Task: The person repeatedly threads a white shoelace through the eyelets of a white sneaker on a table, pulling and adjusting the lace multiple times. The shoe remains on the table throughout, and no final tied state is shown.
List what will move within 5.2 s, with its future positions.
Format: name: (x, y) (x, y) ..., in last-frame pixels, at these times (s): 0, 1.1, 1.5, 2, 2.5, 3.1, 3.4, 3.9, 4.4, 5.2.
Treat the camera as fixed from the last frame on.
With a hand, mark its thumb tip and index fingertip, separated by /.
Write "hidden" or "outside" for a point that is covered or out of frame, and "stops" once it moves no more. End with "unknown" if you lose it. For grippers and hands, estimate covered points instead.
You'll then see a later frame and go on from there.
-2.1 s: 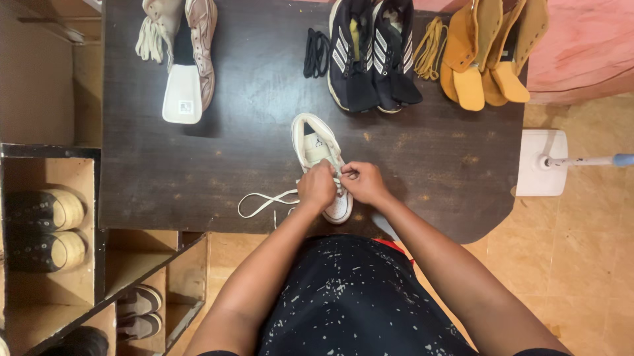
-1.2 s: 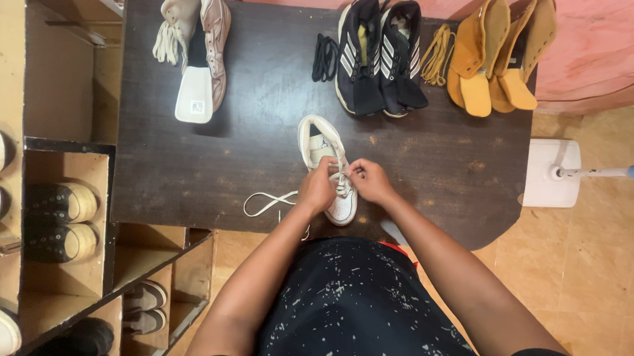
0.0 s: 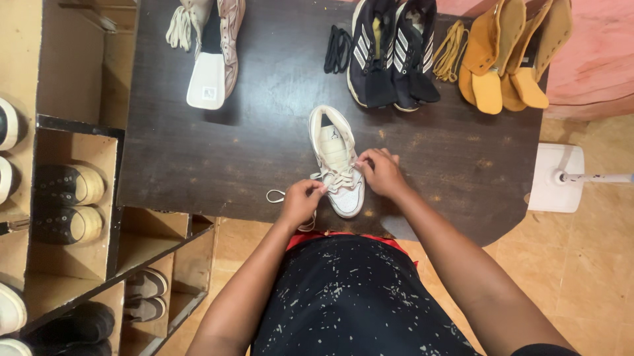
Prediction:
left hand: (325, 188)/(322, 186) (328, 191)/(326, 191) (326, 189)/(328, 190) (328, 193)/(327, 189) (328, 191)/(326, 190) (326, 190)/(322, 185) (311, 187)/(308, 185) (319, 187)/(315, 183) (326, 187)/(316, 174) (314, 177)/(315, 176)
right hand: (358, 165)/(360, 164) (360, 161)/(364, 159) (397, 139)/(401, 135) (349, 168)/(351, 167) (376, 152)/(375, 151) (360, 164)/(368, 148) (353, 168)/(357, 167) (366, 157)/(370, 155) (394, 146)/(400, 146) (356, 166)/(359, 166)

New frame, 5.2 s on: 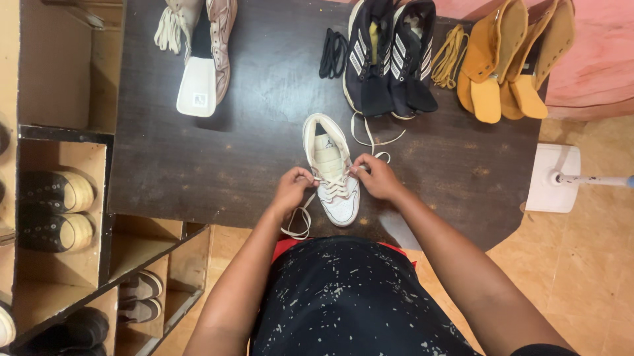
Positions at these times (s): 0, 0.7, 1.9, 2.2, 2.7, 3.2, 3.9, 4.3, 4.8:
white shoelace: (335, 185) (336, 179) (325, 181) (329, 180) (337, 175) (350, 162) (363, 206) (370, 211) (369, 206)
left hand: (311, 179)/(312, 178) (323, 174)/(318, 178) (316, 179)/(313, 178) (317, 174)/(318, 175) (322, 180)/(321, 170) (350, 183)/(349, 155) (372, 215)/(364, 213) (354, 213)/(349, 214) (338, 202)/(333, 206)
right hand: (353, 169)/(356, 169) (347, 169)/(353, 166) (325, 174)/(327, 170) (342, 170)/(343, 167) (357, 150)/(357, 155) (378, 148)/(380, 144) (443, 173)/(439, 171) (513, 178)/(508, 176) (534, 187)/(529, 185)

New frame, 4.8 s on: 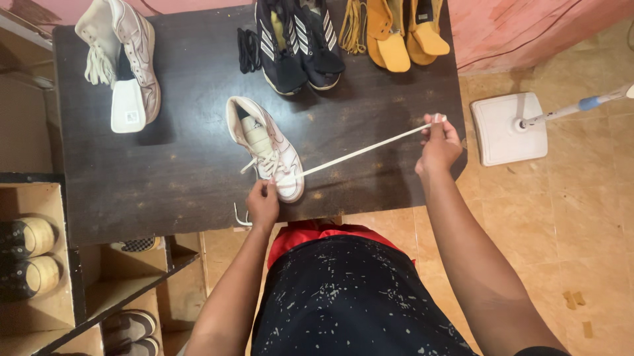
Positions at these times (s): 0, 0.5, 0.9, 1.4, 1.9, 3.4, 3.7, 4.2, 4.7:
white shoelace: (298, 175) (300, 176) (272, 171) (262, 159) (268, 167) (262, 166) (255, 166) stops
left hand: (272, 179)/(272, 186) (274, 181)/(269, 184) (268, 180)/(256, 167) (249, 147)/(240, 155) (255, 159)/(255, 161) (249, 160)/(251, 166) (251, 161)/(253, 167) (253, 162)/(251, 172) (248, 161)/(246, 162)
right hand: (437, 116)/(435, 116) (476, 110)/(467, 106) (364, 96)/(361, 86) (269, 150)/(267, 143) (277, 163)/(274, 154) (260, 158)/(259, 153) (253, 157)/(252, 149) (255, 158)/(248, 150) (252, 153)/(251, 148)

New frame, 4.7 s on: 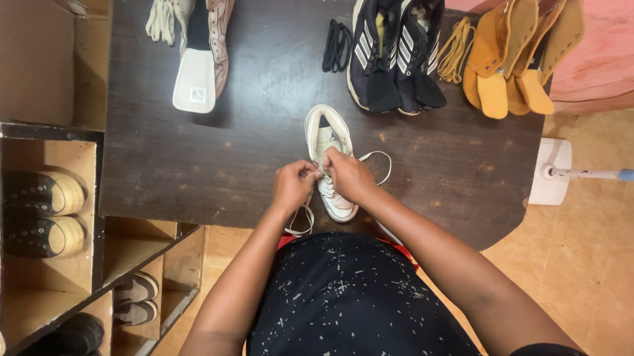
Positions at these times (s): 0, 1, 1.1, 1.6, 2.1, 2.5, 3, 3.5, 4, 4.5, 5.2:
left hand: (319, 172)/(315, 171) (319, 169)/(310, 160) (318, 170)/(312, 168) (293, 166)/(300, 168) (320, 167)/(313, 163) (311, 167)/(309, 170) (304, 170)/(298, 161) (306, 169)/(305, 168) (279, 168)/(277, 170) (319, 166)/(315, 164) (286, 166)/(287, 168)
right hand: (329, 167)/(329, 161) (343, 164)/(342, 164) (342, 163)/(344, 165) (342, 161)/(347, 167) (347, 162)/(349, 166) (348, 164)/(351, 168) (348, 165)/(351, 169) (346, 168)/(347, 172) (349, 169)/(349, 169) stops

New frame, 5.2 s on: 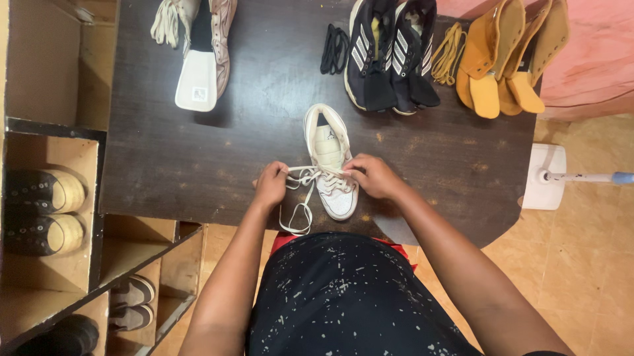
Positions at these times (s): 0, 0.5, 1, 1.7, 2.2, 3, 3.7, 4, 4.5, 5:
left hand: (285, 168)/(286, 170) (266, 169)/(267, 168) (309, 169)/(309, 170) (267, 165)/(265, 167) (320, 169)/(313, 168) (318, 170)/(315, 170) (318, 173)/(315, 173) (317, 170)/(313, 168) (322, 167)/(323, 177) (316, 173)/(315, 175)

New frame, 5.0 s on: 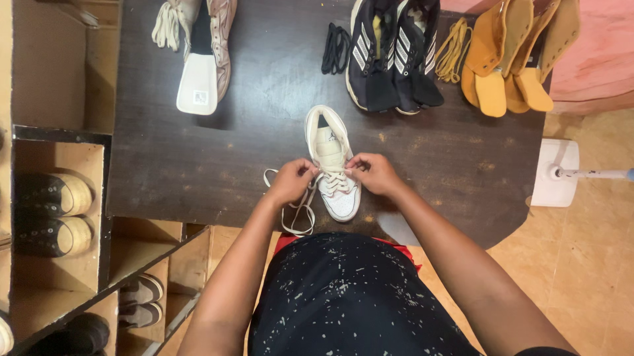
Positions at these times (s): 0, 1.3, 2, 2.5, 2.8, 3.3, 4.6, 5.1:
white shoelace: (330, 180) (322, 182) (328, 179) (325, 178) (328, 176) (320, 171) (295, 181) (300, 183)
left hand: (315, 171)/(314, 174) (317, 160)/(321, 176) (318, 169)/(314, 168) (305, 164)/(302, 164) (313, 172)/(304, 168) (306, 166)/(303, 166) (342, 162)/(340, 157) (344, 175)/(342, 174)
right hand: (348, 172)/(349, 167) (329, 164)/(330, 165) (343, 167)/(334, 158) (345, 169)/(349, 160) (345, 172)/(350, 159) (341, 183)/(349, 172) (355, 177)/(352, 157) (351, 168)/(350, 154)

